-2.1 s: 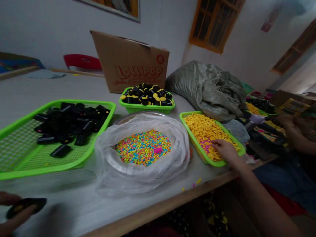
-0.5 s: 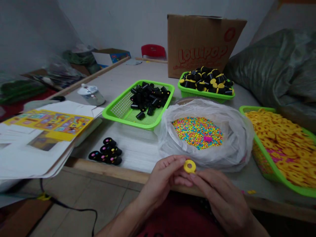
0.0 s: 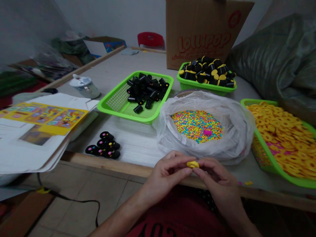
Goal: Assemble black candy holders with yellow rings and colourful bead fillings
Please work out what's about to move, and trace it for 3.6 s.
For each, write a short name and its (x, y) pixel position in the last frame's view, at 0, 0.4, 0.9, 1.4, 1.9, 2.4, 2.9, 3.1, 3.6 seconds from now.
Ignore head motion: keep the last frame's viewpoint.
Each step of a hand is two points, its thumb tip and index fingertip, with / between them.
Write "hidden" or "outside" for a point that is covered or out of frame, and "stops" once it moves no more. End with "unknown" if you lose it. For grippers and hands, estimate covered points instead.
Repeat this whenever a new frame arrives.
black candy holder: hidden hidden (177, 166) (177, 165) (176, 163) (181, 159) (178, 164) stops
yellow plastic ring: (193, 165) (190, 167) (182, 188) (178, 166) (179, 166) (180, 167) (178, 171) stops
left hand: (191, 169)/(197, 162) (191, 172)/(193, 168) (184, 186)/(184, 186) (177, 163)/(180, 167) (178, 164)/(178, 166) (179, 172)/(180, 154) (181, 176)/(183, 157) (184, 176)/(185, 160) (185, 177)/(186, 160)
right hand: (195, 170)/(193, 167) (193, 175)/(189, 165) (188, 199)/(181, 182) (180, 173)/(178, 162) (179, 174)/(177, 162) (180, 174)/(185, 155) (184, 175)/(181, 158) stops

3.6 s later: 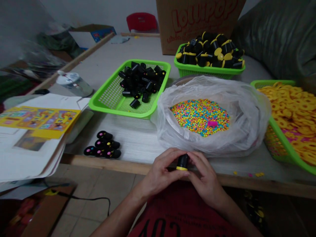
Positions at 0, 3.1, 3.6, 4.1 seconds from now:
right hand: (191, 171)/(186, 154) (312, 135)/(305, 134) (282, 121)/(279, 119) (293, 121)/(286, 119)

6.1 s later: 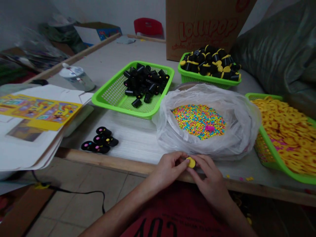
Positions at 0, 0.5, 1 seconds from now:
left hand: (190, 161)/(193, 162) (191, 162)/(190, 159) (190, 173)/(193, 155)

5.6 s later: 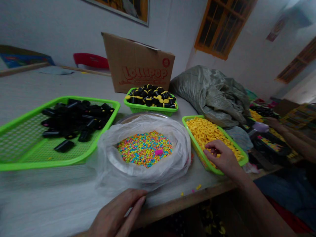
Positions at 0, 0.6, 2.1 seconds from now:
yellow plastic ring: (207, 148) (142, 200) (143, 205)
left hand: (140, 208)/(148, 195) (141, 206)/(146, 202) (142, 202)/(145, 202)
right hand: (205, 151)/(205, 149) (151, 211)/(141, 208) (145, 211)/(141, 200)

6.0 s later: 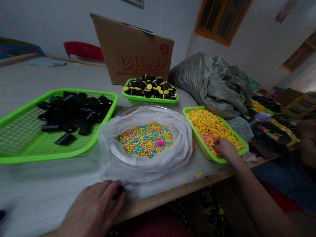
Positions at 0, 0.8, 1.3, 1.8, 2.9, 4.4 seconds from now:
black candy holder: (118, 192) (119, 197) (120, 201) (120, 201) (116, 198) (126, 193)
yellow plastic ring: hidden (137, 198) (137, 212) (134, 209) (121, 203) (123, 205)
left hand: (122, 194)/(120, 188) (135, 201)/(139, 203) (136, 222)/(139, 220) (119, 215)/(125, 209) (121, 207)/(126, 194) (124, 213)/(128, 181)
right hand: (213, 145)/(214, 145) (147, 195)/(142, 197) (138, 213)/(141, 207) (138, 218)/(130, 205) (124, 215)/(119, 195) (135, 203)/(129, 183)

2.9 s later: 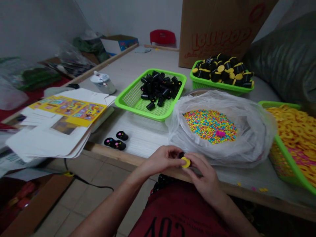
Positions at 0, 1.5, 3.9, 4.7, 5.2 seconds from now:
black candy holder: (182, 157) (192, 157) hidden hidden hidden
yellow plastic ring: hidden hidden hidden outside (214, 152)
left hand: (187, 165)/(188, 158) (192, 171)/(195, 149) unknown
right hand: (186, 171)/(185, 156) (196, 169)/(196, 152) outside outside (220, 172)/(217, 161)

